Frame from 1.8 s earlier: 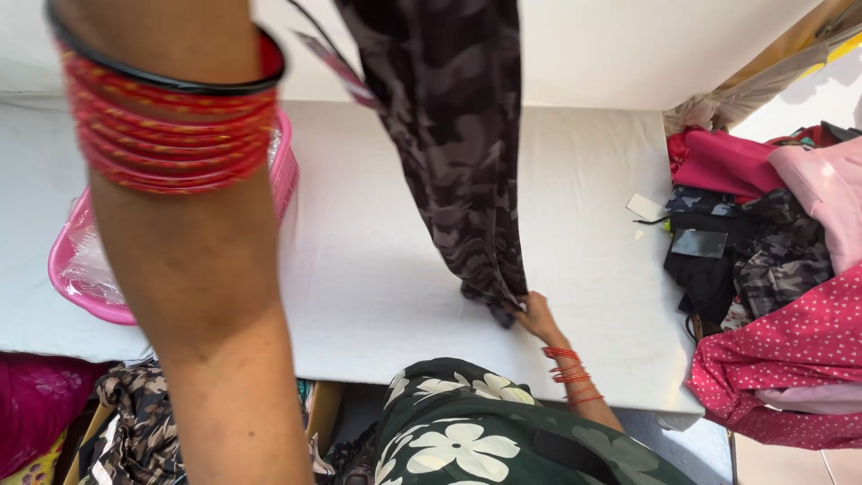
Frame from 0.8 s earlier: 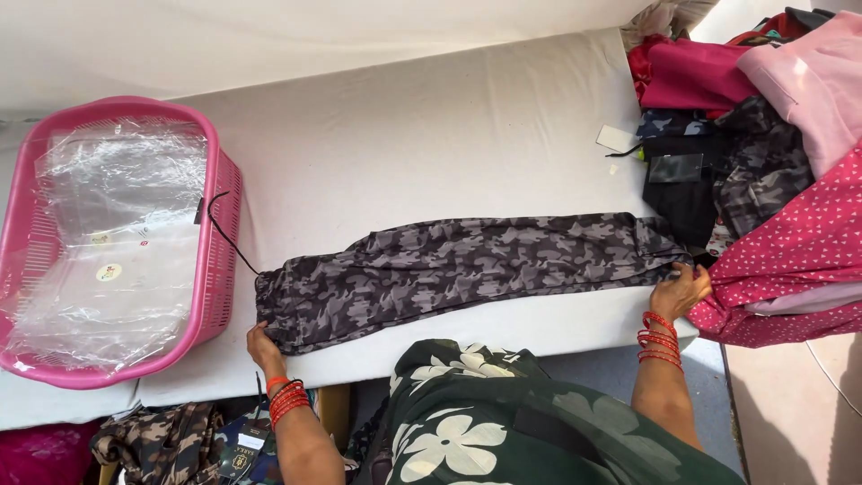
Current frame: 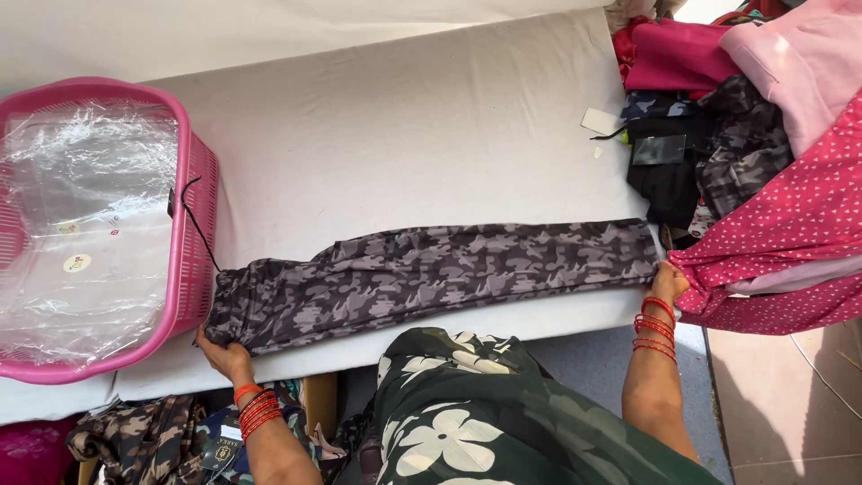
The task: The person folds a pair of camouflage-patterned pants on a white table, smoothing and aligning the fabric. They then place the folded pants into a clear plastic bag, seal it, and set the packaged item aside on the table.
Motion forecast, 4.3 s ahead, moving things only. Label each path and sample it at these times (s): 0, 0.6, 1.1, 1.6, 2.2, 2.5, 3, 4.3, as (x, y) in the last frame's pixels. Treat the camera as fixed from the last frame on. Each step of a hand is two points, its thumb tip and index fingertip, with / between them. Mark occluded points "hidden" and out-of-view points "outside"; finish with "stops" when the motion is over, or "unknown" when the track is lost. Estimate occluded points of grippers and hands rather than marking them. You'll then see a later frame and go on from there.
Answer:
grey camouflage pants: (431, 272) (435, 281) (430, 286) (433, 292) (430, 293) (429, 292) (438, 269) (437, 270)
left hand: (229, 346)/(199, 324) (262, 351)/(211, 366) (271, 354)/(240, 362) (337, 279)/(337, 263) (351, 264)/(345, 257) (345, 253)/(345, 244) (377, 247)/(360, 220) (274, 350)/(284, 326)
right hand: (657, 259)/(660, 261) (654, 266)/(667, 271) (643, 291)/(672, 276) (619, 251)/(622, 226) (619, 245)/(619, 233) (630, 244)/(626, 230) (595, 226)/(612, 200) (635, 263)/(671, 254)

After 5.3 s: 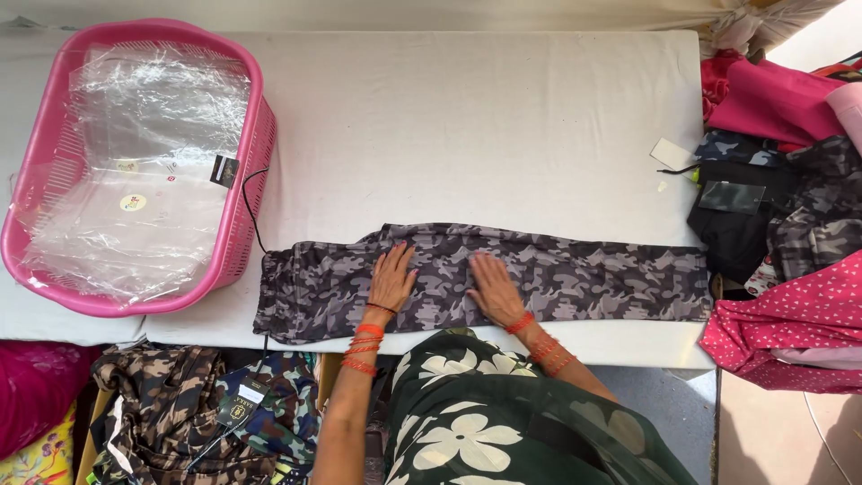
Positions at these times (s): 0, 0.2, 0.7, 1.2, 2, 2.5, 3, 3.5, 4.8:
grey camouflage pants: (465, 276) (465, 276) (465, 276) (465, 276) (491, 285) (495, 284) (498, 278) (481, 278) (483, 283)
left hand: (417, 274)/(414, 251) (431, 257)/(426, 239) (408, 248)/(414, 222) (426, 294)/(412, 265) (478, 262)/(452, 231) (508, 303)/(505, 274) (506, 298)/(505, 285) (427, 318)/(434, 316) (508, 312)/(498, 306)
right hand: (467, 290)/(475, 255) (448, 291)/(454, 257) (616, 260)/(646, 246) (688, 265)/(710, 244) (711, 285)/(718, 272) (721, 269)/(733, 265) (715, 268)/(721, 269) (517, 308)/(512, 273) (715, 295)/(735, 281)

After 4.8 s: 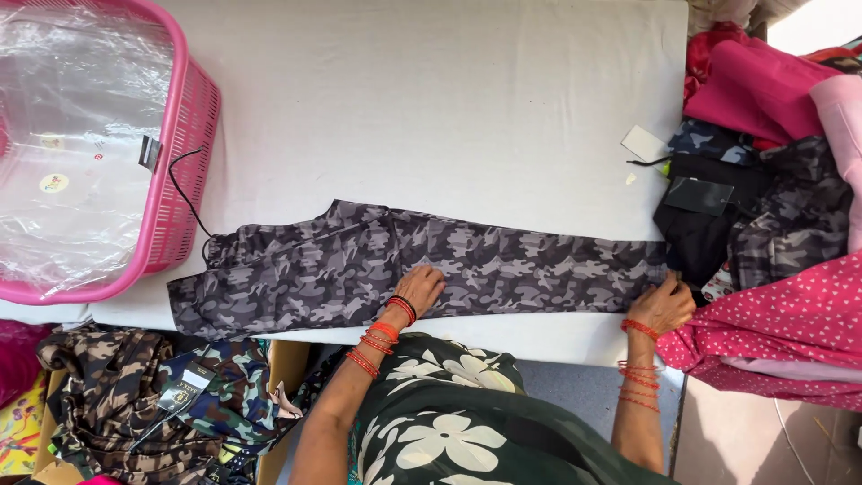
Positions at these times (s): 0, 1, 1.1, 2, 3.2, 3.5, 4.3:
grey camouflage pants: (424, 263) (380, 267) (380, 267) (363, 265) (386, 263) (404, 273) (427, 275)
left hand: (446, 294)/(438, 286) (338, 274)/(321, 247) (345, 291)/(327, 262) (308, 249)/(316, 233) (255, 274)/(252, 290) (310, 288)/(290, 280) (259, 316)/(232, 336)
right hand: (653, 285)/(673, 272) (557, 247)/(585, 229) (501, 261)/(520, 235) (304, 336)/(297, 306) (470, 262)/(483, 238) (465, 275)/(479, 248) (649, 296)/(668, 302)

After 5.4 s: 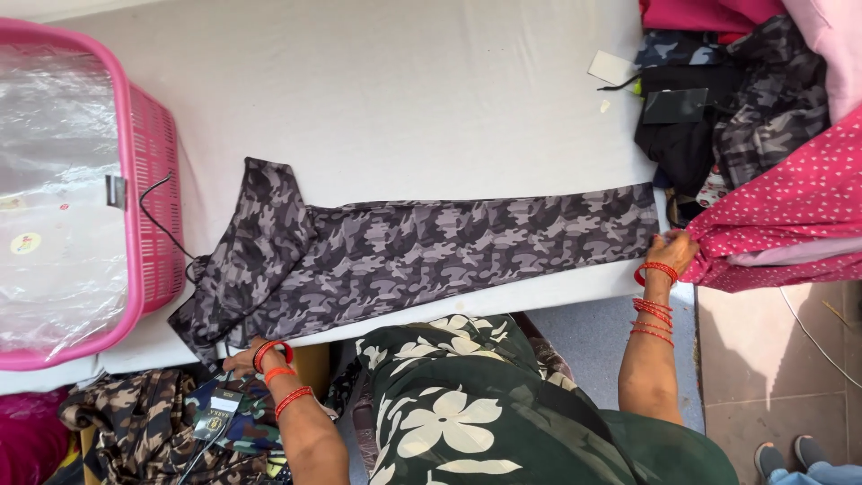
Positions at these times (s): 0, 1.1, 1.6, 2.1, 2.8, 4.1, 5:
grey camouflage pants: (424, 252) (401, 248) (402, 251) (396, 250) (425, 248) stops
left hand: (252, 333)/(234, 350) (265, 310)/(267, 306) (203, 316)/(190, 316) (460, 289)/(472, 286) (292, 306)/(284, 283) (254, 332)/(252, 323) (271, 321)/(266, 312)
right hand: (651, 235)/(665, 236) (520, 249)/(525, 234) (516, 250)/(518, 234) (503, 221)/(478, 223) (547, 185)/(555, 178) (668, 229)/(669, 234) (627, 207)/(650, 192)

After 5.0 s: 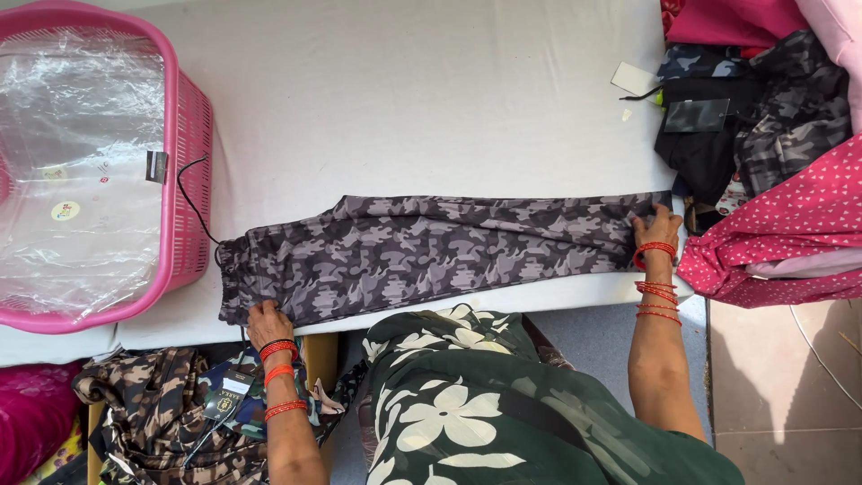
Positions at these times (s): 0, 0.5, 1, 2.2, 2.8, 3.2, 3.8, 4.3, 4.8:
left hand: (277, 312)/(273, 304) (279, 321)/(271, 312) (281, 329)/(260, 329) (251, 323)/(233, 329) (281, 295)/(240, 290) (437, 258)/(430, 227) (344, 218)/(330, 200) (349, 214)/(348, 209) (347, 241)/(353, 233)
right hand: (635, 219)/(658, 205) (659, 208)/(667, 204) (641, 258)/(677, 256) (680, 264)/(686, 273) (671, 260)/(700, 270) (452, 257)/(453, 225) (594, 207)/(609, 183) (462, 212)/(457, 192) (467, 221)/(455, 211)

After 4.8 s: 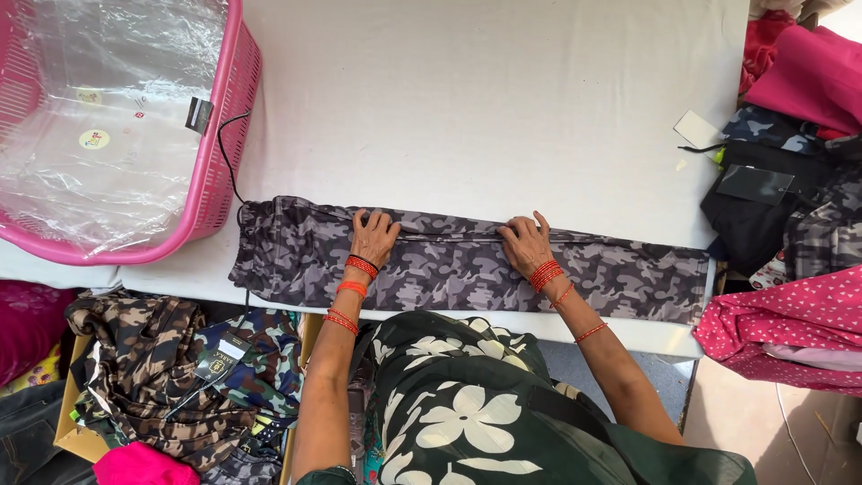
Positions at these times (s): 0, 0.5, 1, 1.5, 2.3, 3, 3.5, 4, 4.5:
grey camouflage pants: (461, 264) (464, 267) (464, 267) (465, 267) (414, 262) (404, 261) (394, 249) stops
left hand: (383, 235)/(392, 229) (410, 238)/(408, 208) (416, 251)/(409, 218) (419, 257)/(415, 223) (464, 248)/(481, 245) (445, 240)/(458, 205) (330, 219)/(325, 196) (312, 243)/(306, 237) (304, 241)/(302, 231)
right hand: (509, 242)/(500, 230) (485, 259)/(484, 225) (565, 256)/(580, 228) (683, 295)/(711, 287) (503, 289)/(507, 275) (472, 297)/(481, 291) (466, 294)/(475, 288) (462, 296)/(474, 285) (456, 303)/(478, 304)

